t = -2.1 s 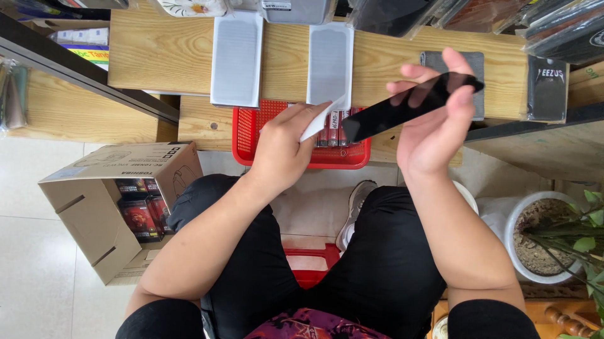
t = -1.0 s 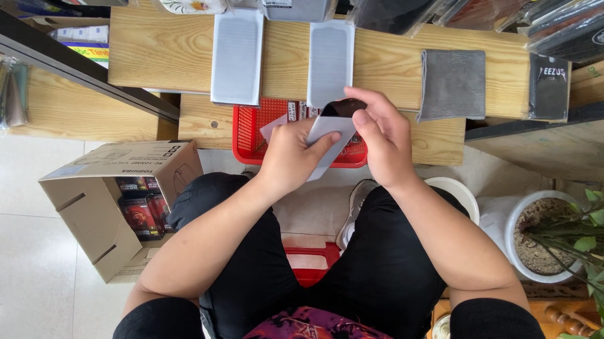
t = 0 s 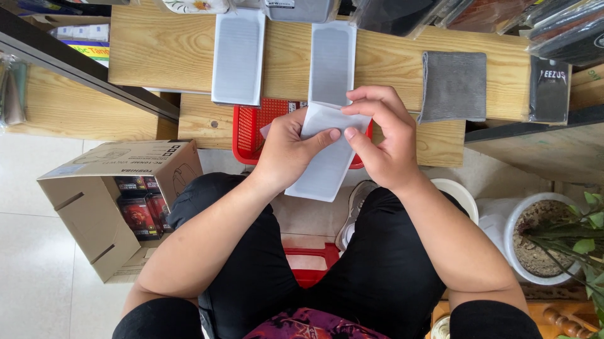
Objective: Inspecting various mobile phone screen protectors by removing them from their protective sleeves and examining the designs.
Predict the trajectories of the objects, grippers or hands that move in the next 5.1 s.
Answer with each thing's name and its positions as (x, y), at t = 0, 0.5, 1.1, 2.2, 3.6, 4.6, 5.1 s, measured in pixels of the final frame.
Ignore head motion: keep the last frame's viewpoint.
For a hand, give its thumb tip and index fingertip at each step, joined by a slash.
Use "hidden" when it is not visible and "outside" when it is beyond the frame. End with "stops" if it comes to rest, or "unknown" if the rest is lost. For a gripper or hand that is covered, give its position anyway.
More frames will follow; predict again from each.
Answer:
white protective sleeve: (327, 153) (319, 137) (305, 120) (343, 140) (301, 121) (244, 62) (249, 40)
left hand: (340, 129)/(339, 121) (319, 108)/(316, 106) (295, 87)/(295, 97) (323, 119)/(317, 132) (264, 67)/(283, 80) (243, 47)/(214, 40) (275, 57)/(228, 16)
right hand: (348, 123)/(343, 109) (334, 134)/(335, 109) (310, 164)/(320, 182) (359, 110)/(345, 122) (317, 147)/(307, 164) (310, 161)/(309, 159) (338, 85)/(363, 65)

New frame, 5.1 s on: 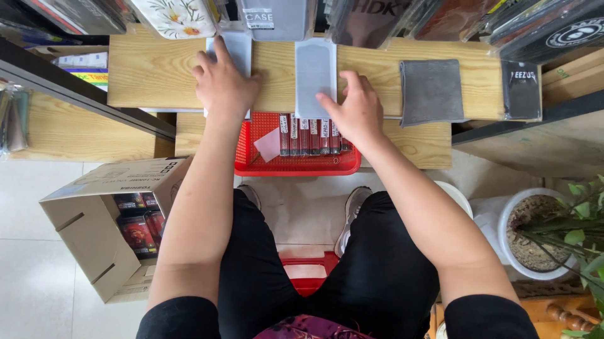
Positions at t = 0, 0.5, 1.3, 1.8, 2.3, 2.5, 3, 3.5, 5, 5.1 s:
white protective sleeve: (234, 58) (234, 56) (225, 75) stops
white protective sleeve: (315, 79) (317, 75) (301, 102) (300, 130) (299, 130) (298, 127) (290, 122) (289, 120) (332, 190) (324, 189)
black screen protector with eagle design: hidden hidden hidden hidden hidden (306, 85) (283, 71) (277, 62) (384, 113) (369, 125)
left hand: (260, 72)/(214, 38) (273, 70)/(222, 31) (293, 69)/(302, 81) (292, 100)/(336, 116) (308, 114)/(323, 138) (307, 117)/(323, 141) (287, 98)/(309, 102) (278, 93)/(302, 111) (337, 169)/(379, 178) (327, 151)/(372, 171)
right hand: (319, 94)/(341, 75) (310, 92)/(340, 62) (308, 122)/(307, 123) (302, 193)/(303, 201) (298, 173)/(294, 178) (297, 165)/(289, 165) (293, 174)/(289, 179) (316, 150)/(314, 157) (445, 61)/(394, 60) (425, 68)/(375, 69)

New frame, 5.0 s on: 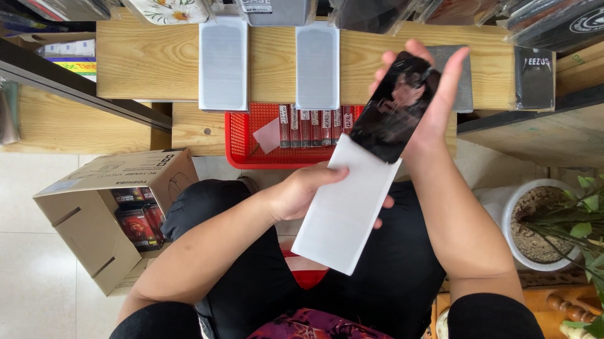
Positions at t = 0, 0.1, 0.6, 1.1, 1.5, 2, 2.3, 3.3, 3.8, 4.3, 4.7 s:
white protective sleeve: (345, 204) (337, 205) (308, 219) (294, 216) (280, 109) (251, 95) (239, 88) (279, 105) (246, 93) (244, 90) (271, 100)
black screen protector with eagle design: (394, 107) (378, 121) (333, 163) (314, 154) (310, 153) (289, 140) (279, 135) (306, 155) (284, 140) (281, 135) (298, 146)
left hand: (345, 170)/(388, 178) (334, 150)/(381, 171) (311, 129)/(361, 148) (289, 110)/(345, 128) (285, 110)/(329, 115) (248, 102)/(300, 93) (243, 97)/(296, 98) (282, 115)/(326, 113) (248, 100)/(296, 89) (246, 97)/(297, 95) (272, 109)/(323, 113)
right hand: (464, 51)/(408, 49) (442, 59)/(386, 60) (388, 86)/(344, 74) (355, 126)/(333, 82) (335, 144)/(313, 98) (311, 201)/(281, 152) (310, 222)/(274, 181) (319, 171)/(297, 119) (301, 227)/(266, 181) (303, 237)/(263, 198) (318, 189)/(283, 149)

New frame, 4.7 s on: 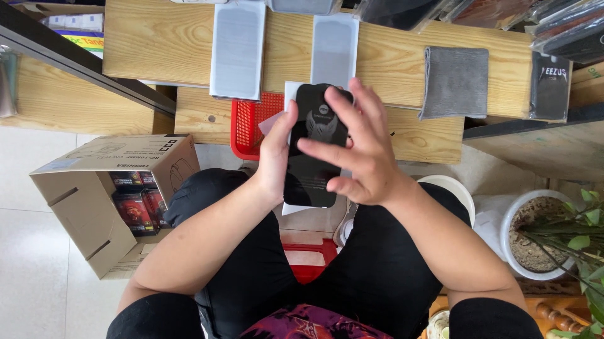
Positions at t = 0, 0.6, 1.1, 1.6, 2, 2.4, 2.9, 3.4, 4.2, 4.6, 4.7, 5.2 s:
white protective sleeve: (291, 91) (291, 88) (274, 79) (306, 97) (284, 86) (286, 89) (316, 120) (314, 109) (291, 96) (291, 95) (287, 93) (300, 185)
black screen protector with eagle design: (315, 141) (317, 143) (305, 133) (325, 153) (311, 137) (311, 140) (330, 161) (330, 156) (326, 142) (324, 144) (321, 142) (291, 116)
left hand: (292, 101)/(343, 109) (293, 99)/(344, 112) (278, 87)/(329, 94) (308, 108)/(353, 133) (285, 96)/(338, 105) (282, 97)/(340, 98) (322, 120)/(361, 129) (313, 116)/(358, 116) (298, 100)/(352, 107) (299, 100)/(342, 109) (294, 98)/(341, 106) (256, 80)/(313, 80)
right hand: (334, 187)/(299, 143) (365, 158)/(349, 97) (331, 198)/(297, 155) (368, 143)/(343, 93) (332, 198)/(306, 142) (316, 206)/(285, 159) (345, 171)/(322, 113) (352, 152)/(342, 91) (355, 142)/(358, 77) (361, 150)/(356, 80) (359, 156)/(351, 85) (346, 186)/(319, 125)

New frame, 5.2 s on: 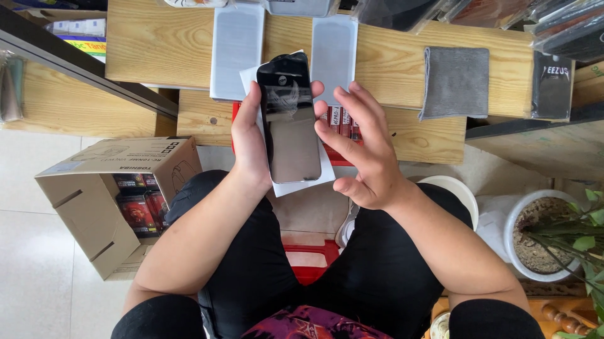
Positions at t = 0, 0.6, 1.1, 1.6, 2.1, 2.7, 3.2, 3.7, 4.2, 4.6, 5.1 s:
white protective sleeve: (298, 186) (291, 168) (289, 176) (293, 165) (289, 171) (279, 138) (310, 132) (323, 133) (326, 127) (303, 118) (302, 124)
black screen protector with eagle design: (289, 118) (268, 103) (284, 111) (269, 106) (281, 110) (294, 113) (327, 142) (338, 143) (347, 137) (369, 127) (374, 129)
left hand: (254, 82)/(310, 82) (227, 74)/(255, 48) (235, 79)/(259, 48) (219, 76)/(251, 49) (232, 77)/(256, 52) (268, 84)/(273, 55) (325, 133)/(331, 81) (359, 162)/(345, 92) (355, 155)/(333, 82) (309, 118)/(307, 65) (299, 119)/(310, 66)
right hand: (343, 187)/(317, 126) (341, 214)/(305, 163) (327, 216)/(293, 170) (347, 195)/(319, 142) (335, 211)/(305, 160) (332, 218)/(297, 171) (355, 185)/(322, 138) (368, 149)/(352, 99) (360, 130)/(345, 87) (413, 98)/(332, 102) (421, 102)/(337, 111)

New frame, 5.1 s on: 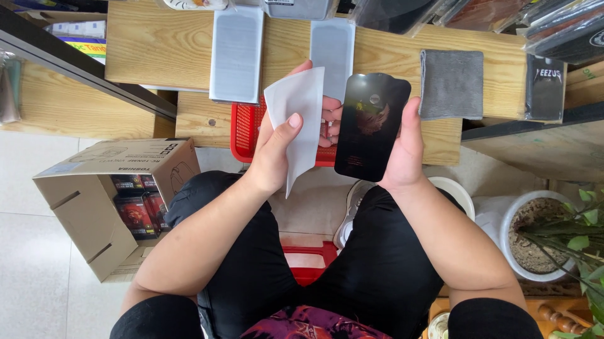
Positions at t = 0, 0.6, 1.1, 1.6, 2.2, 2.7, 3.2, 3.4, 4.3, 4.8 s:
white protective sleeve: (301, 122) (302, 122) (302, 122) (303, 122) (303, 122) (304, 122) (322, 113) (330, 119) (338, 129) (327, 148)
black screen protector with eagle design: (371, 127) (371, 129) (369, 130) (370, 130) (370, 130) (370, 130) (393, 121) (409, 112) (384, 104) hidden
left hand: (298, 117)/(308, 66) (299, 118)/(310, 67) (298, 115)/(312, 67) (296, 114)/(312, 67) (296, 113)/(312, 68) (299, 112)/(314, 72) (314, 111)/(319, 125) (318, 119)/(320, 122) (328, 135)/(333, 126) (338, 132)/(339, 137)
right hand: (416, 101)/(335, 110) (413, 105)/(330, 105) (411, 104)/(331, 106) (414, 102)/(335, 110) (411, 104)/(335, 109) (409, 110)/(337, 108) (443, 112)/(403, 68) (466, 108)/(462, 56) (391, 110)/(418, 69) (357, 121)/(346, 95)

